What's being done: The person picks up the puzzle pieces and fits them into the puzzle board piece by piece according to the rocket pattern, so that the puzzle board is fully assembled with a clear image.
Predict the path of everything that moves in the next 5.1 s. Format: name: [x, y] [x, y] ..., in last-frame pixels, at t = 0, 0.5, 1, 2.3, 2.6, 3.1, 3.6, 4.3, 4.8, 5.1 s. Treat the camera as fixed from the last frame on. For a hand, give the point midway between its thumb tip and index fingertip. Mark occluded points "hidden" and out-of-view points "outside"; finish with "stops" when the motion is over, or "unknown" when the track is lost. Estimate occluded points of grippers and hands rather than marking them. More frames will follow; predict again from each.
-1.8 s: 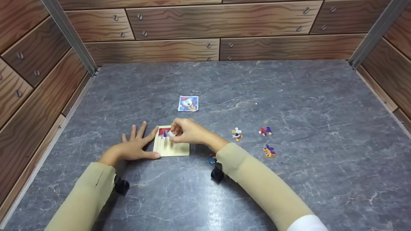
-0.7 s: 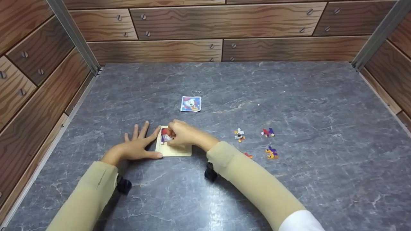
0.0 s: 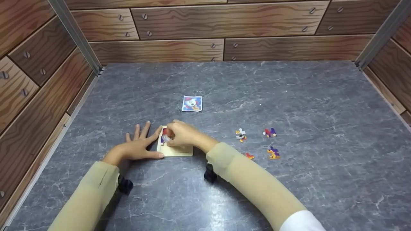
right hand: [176, 143] [176, 143] [174, 144] [176, 137] [188, 135] [202, 132] [218, 130] [243, 130] [249, 137] [248, 139]

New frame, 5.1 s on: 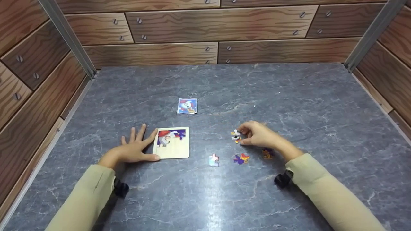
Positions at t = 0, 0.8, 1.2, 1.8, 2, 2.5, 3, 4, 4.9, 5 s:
white puzzle piece with black nose: [236, 136] [235, 136] [234, 137] [234, 133] [231, 132] [221, 131] [209, 130] [179, 135] [171, 141] [171, 142]
right hand: [243, 140] [243, 141] [243, 141] [241, 138] [239, 137] [230, 136] [218, 135] [190, 139] [182, 144] [182, 145]

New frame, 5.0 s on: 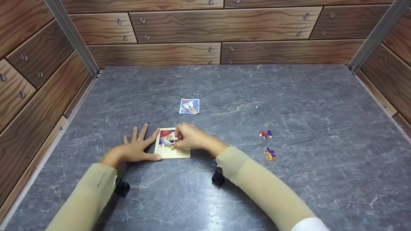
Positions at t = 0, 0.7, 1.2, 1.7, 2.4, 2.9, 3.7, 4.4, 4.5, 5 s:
right hand: [183, 145] [181, 144] [180, 146] [182, 144] [203, 136] [223, 132] [254, 127] [271, 131] [272, 133] [271, 137]

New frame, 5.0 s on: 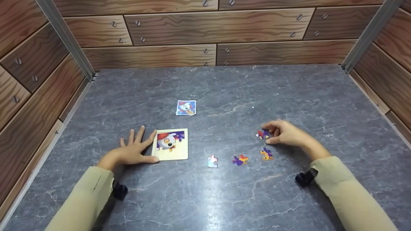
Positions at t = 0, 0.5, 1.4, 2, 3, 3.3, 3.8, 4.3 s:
red and purple puzzle piece: [263, 134] [262, 135] [263, 133] [261, 128] [238, 129] [230, 130] [216, 132] [200, 134]
right hand: [268, 137] [269, 139] [270, 138] [267, 135] [246, 136] [238, 136] [224, 138] [210, 139]

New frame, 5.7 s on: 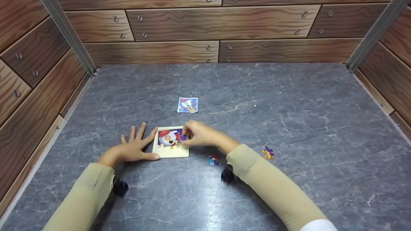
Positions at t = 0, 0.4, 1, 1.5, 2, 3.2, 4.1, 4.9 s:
right hand: [190, 143] [190, 145] [191, 145] [187, 143] [186, 146] [185, 145] [188, 144] [217, 155]

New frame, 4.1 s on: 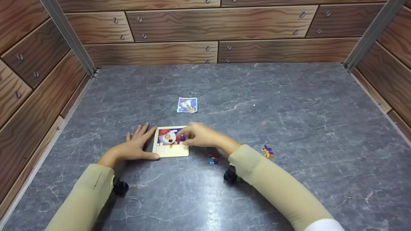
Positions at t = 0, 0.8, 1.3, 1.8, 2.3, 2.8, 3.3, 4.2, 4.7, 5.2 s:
blue and red corner puzzle piece: [213, 159] [213, 159] [213, 159] [211, 159] [211, 159] [209, 158] [205, 155] [185, 149] [175, 145] [167, 145]
right hand: [188, 143] [217, 154] [222, 162] [221, 162] [221, 162] [220, 161] [216, 159] [197, 153] [187, 149] [179, 149]

